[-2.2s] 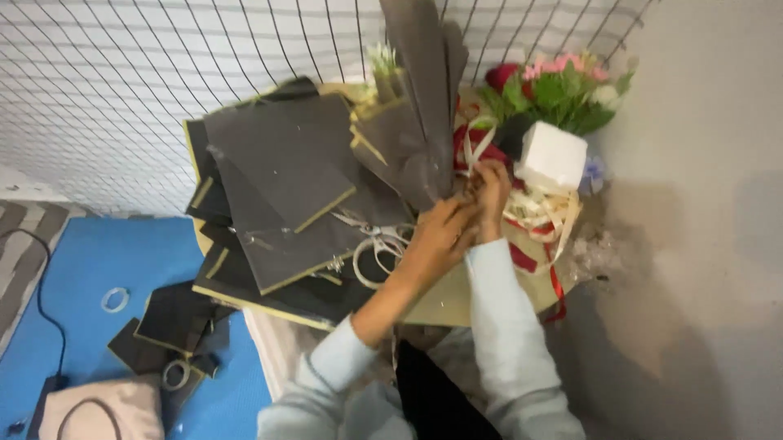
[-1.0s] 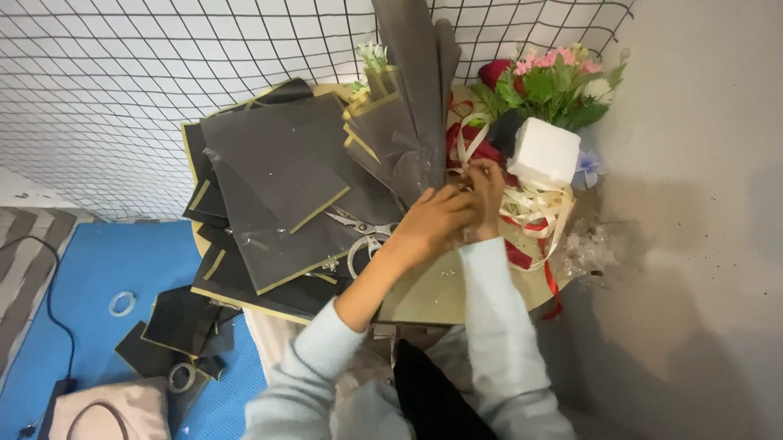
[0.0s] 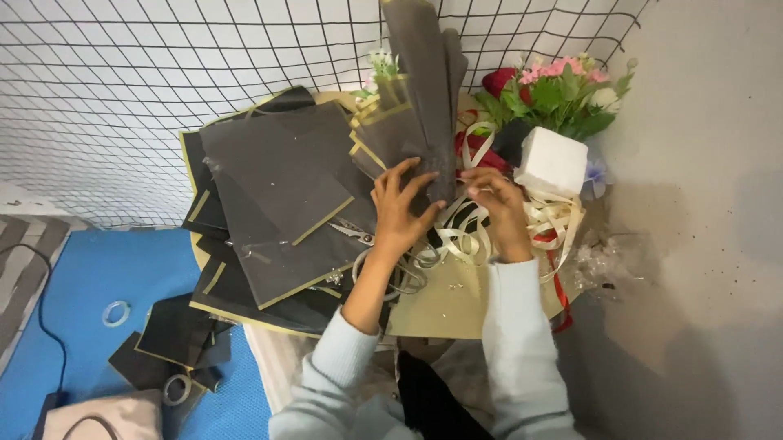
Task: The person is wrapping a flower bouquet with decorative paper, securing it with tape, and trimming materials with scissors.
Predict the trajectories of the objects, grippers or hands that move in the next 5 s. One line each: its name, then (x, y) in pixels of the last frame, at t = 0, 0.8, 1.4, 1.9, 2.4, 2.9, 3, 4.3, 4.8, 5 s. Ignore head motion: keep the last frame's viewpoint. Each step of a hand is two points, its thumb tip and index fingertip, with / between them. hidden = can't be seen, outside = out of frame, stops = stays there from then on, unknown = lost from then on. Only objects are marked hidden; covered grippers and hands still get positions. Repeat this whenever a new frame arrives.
left hand: (443, 203)/(436, 175) (435, 212)/(428, 179) (436, 212)/(426, 179) (437, 213)/(428, 179) (435, 212)/(426, 179) (435, 211)/(425, 179) (435, 212)/(426, 179) (433, 212)/(425, 180) (435, 212)/(430, 187) (434, 213)/(430, 191)
right hand: (468, 188)/(468, 191) (435, 191)/(444, 197) (445, 195)/(440, 199) (439, 207)/(437, 197) (442, 203)/(432, 196) (440, 214)/(430, 198) (441, 214)/(431, 195) (436, 195)/(433, 197) (435, 197)/(432, 204) (434, 196)/(431, 206)

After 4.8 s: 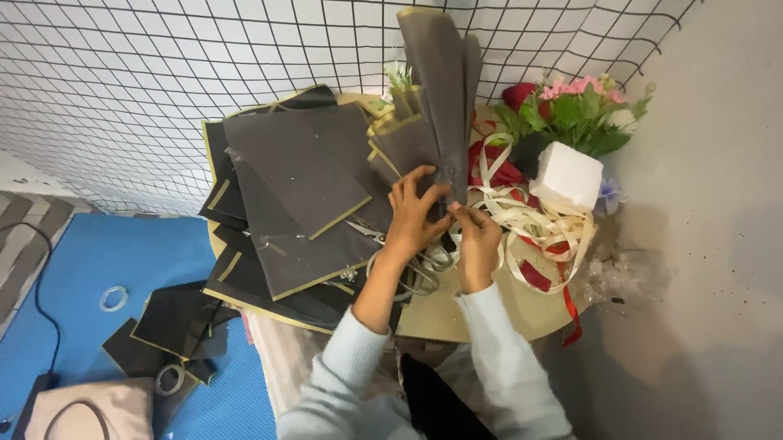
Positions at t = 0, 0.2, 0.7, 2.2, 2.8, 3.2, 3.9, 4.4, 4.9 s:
bouquet wrapped in gold-edged gray paper: (431, 122) (431, 124) (430, 122) (462, 155) (464, 152) (462, 155) (471, 141) stops
silver scissors: (378, 237) (378, 237) (378, 237) (378, 237) (378, 237) (378, 237) (378, 237) (403, 248) (480, 205)
roll of clear tape: (390, 275) (390, 275) (390, 275) (390, 275) (390, 275) (390, 275) (390, 275) (373, 262) (420, 203)
left hand: (450, 218)/(448, 193) (449, 218)/(447, 197) (450, 226)/(446, 197) (443, 193)/(420, 193) (435, 195)/(424, 188) (430, 196)/(414, 187) (418, 182)/(415, 188) (377, 255)/(369, 259) (426, 191)/(412, 178)
right hand: (453, 203)/(449, 210) (452, 202)/(448, 211) (451, 209)/(467, 218) (460, 199)/(498, 184) (464, 193)/(509, 187) (464, 195)/(508, 187) (447, 214)/(449, 217) (424, 264)/(420, 226) (450, 200)/(479, 169)

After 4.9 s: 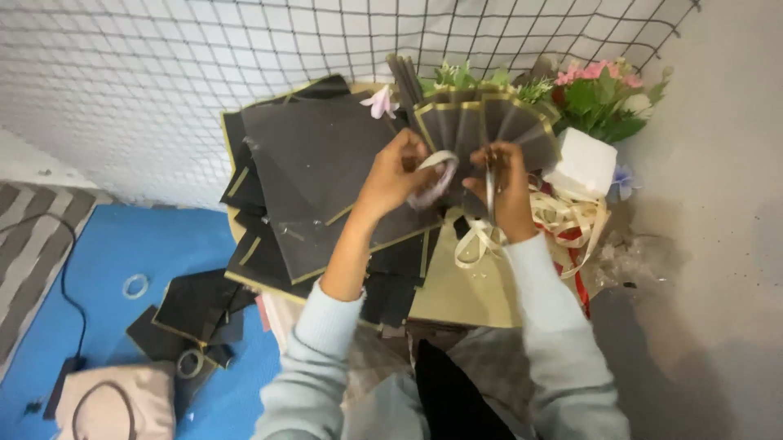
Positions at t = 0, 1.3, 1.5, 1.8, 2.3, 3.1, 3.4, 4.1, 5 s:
silver scissors: (491, 183) (499, 169) (494, 171) (505, 181) (504, 182) (502, 178) (501, 181) (505, 176) (473, 229)
roll of clear tape: (432, 180) (471, 164) (468, 164) (487, 159) (490, 157) (488, 157) (489, 155) (486, 154) (443, 234)
left hand: (437, 170)/(424, 158) (455, 149)/(466, 147) (464, 161)/(469, 157) (468, 182)/(481, 157) (477, 176)/(488, 162) (472, 180)/(487, 159) (472, 167)/(480, 160) (456, 156)/(467, 167) (451, 214)/(463, 190)
right hand: (461, 181)/(490, 150) (440, 185)/(492, 166) (441, 176)/(486, 169) (443, 173)/(496, 158) (452, 166)/(499, 154) (451, 175)/(501, 155) (457, 178)/(508, 156) (467, 165)/(512, 142) (424, 244)/(472, 213)

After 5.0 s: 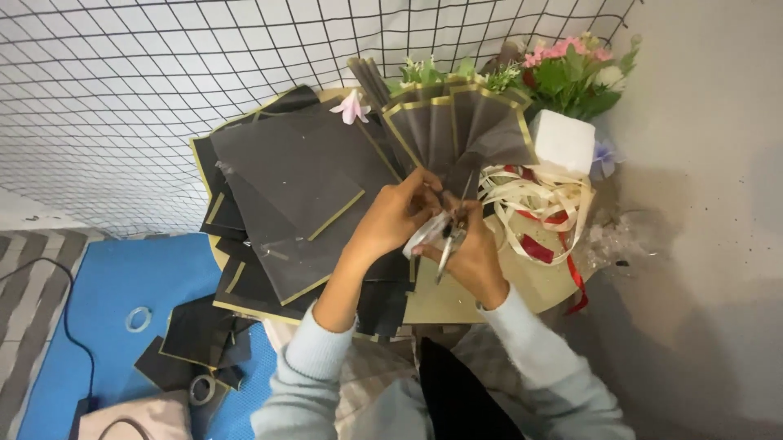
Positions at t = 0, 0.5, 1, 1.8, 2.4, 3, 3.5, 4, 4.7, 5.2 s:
silver scissors: (455, 227) (489, 251) (459, 230) (441, 211) (449, 195) (452, 184) (441, 186) (426, 195) (386, 219) (357, 207)
roll of clear tape: (427, 235) (423, 231) (415, 233) (384, 228) (386, 224) (395, 213) (398, 206) (393, 202) (368, 207) (368, 207)
left hand: (432, 214)/(440, 189) (415, 214)/(422, 192) (410, 205)/(411, 187) (393, 184)/(394, 163) (393, 174)/(387, 157) (384, 172)/(379, 162) (374, 190)/(377, 192) (367, 187)/(367, 194) (374, 155)/(345, 140) (455, 200)/(439, 165)
right hand: (410, 248)/(455, 209) (455, 258)/(473, 218) (486, 249)/(476, 229) (425, 243)/(440, 218) (431, 242)/(448, 208) (431, 240)/(445, 200) (422, 241)/(439, 202) (415, 245)/(436, 203) (397, 236)/(401, 221) (483, 145)/(486, 144)

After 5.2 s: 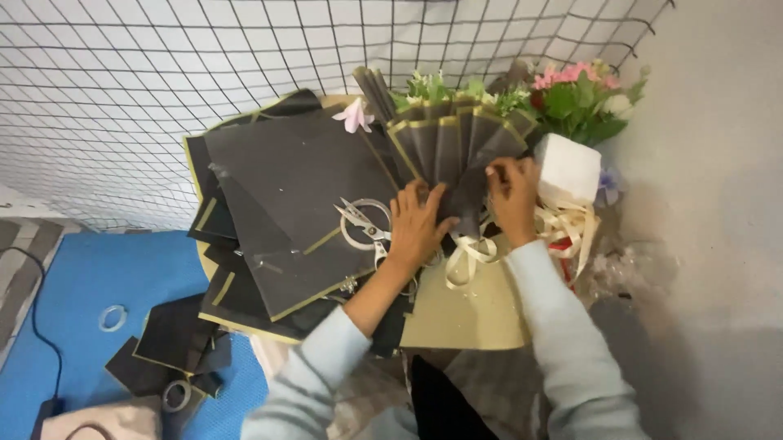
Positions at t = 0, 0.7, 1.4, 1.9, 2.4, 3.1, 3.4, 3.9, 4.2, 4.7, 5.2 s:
bouquet wrapped in gold-edged gray paper: (458, 147) (452, 144) (454, 140) (454, 140) (458, 139) (459, 139) (459, 140) (458, 139) (459, 127) (467, 135) (481, 111)
left hand: (457, 222)/(442, 186) (459, 220)/(445, 173) (409, 196)/(415, 169) (420, 194)/(405, 172) (419, 193)/(408, 186) (420, 189)/(417, 189) (412, 195)/(412, 192) (446, 177)/(397, 165) (440, 165)/(396, 159) (454, 190)/(389, 161) (457, 204)/(441, 152)
right hand: (489, 168)/(491, 166) (503, 121)/(531, 117) (437, 202)/(439, 200) (442, 206)/(453, 196) (439, 204)/(452, 190) (443, 206)/(437, 204) (440, 207)/(436, 206) (464, 185)/(461, 176) (470, 176)/(483, 171) (475, 194)/(482, 170) (474, 226)/(475, 212)

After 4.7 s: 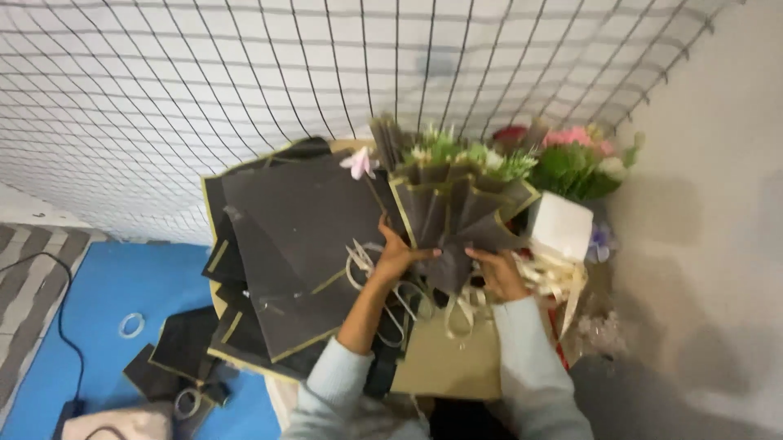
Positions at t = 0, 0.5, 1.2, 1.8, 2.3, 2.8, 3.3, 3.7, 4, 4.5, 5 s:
bouquet wrapped in gold-edged gray paper: (455, 198) (471, 172) (478, 181) (457, 179) (458, 181) (467, 188) (483, 192) (496, 184) (487, 188) (450, 192) (428, 183)
left hand: (441, 251)/(385, 214) (446, 257)/(434, 206) (437, 250)/(429, 248) (430, 247)/(419, 215) (430, 248)/(384, 194) (347, 212)/(358, 170) (421, 230)/(413, 196) (449, 297)/(414, 211) (442, 270)/(430, 214) (418, 227)/(411, 203) (426, 219)/(382, 185)
right hand: (465, 247)/(473, 220) (466, 272)/(468, 257) (470, 263)/(474, 258) (457, 257)/(458, 246) (458, 250)/(460, 231) (466, 272)/(465, 254) (487, 259)/(480, 242) (488, 251)/(486, 226) (482, 249)/(479, 244) (484, 238)/(487, 238) (507, 227)/(502, 219)

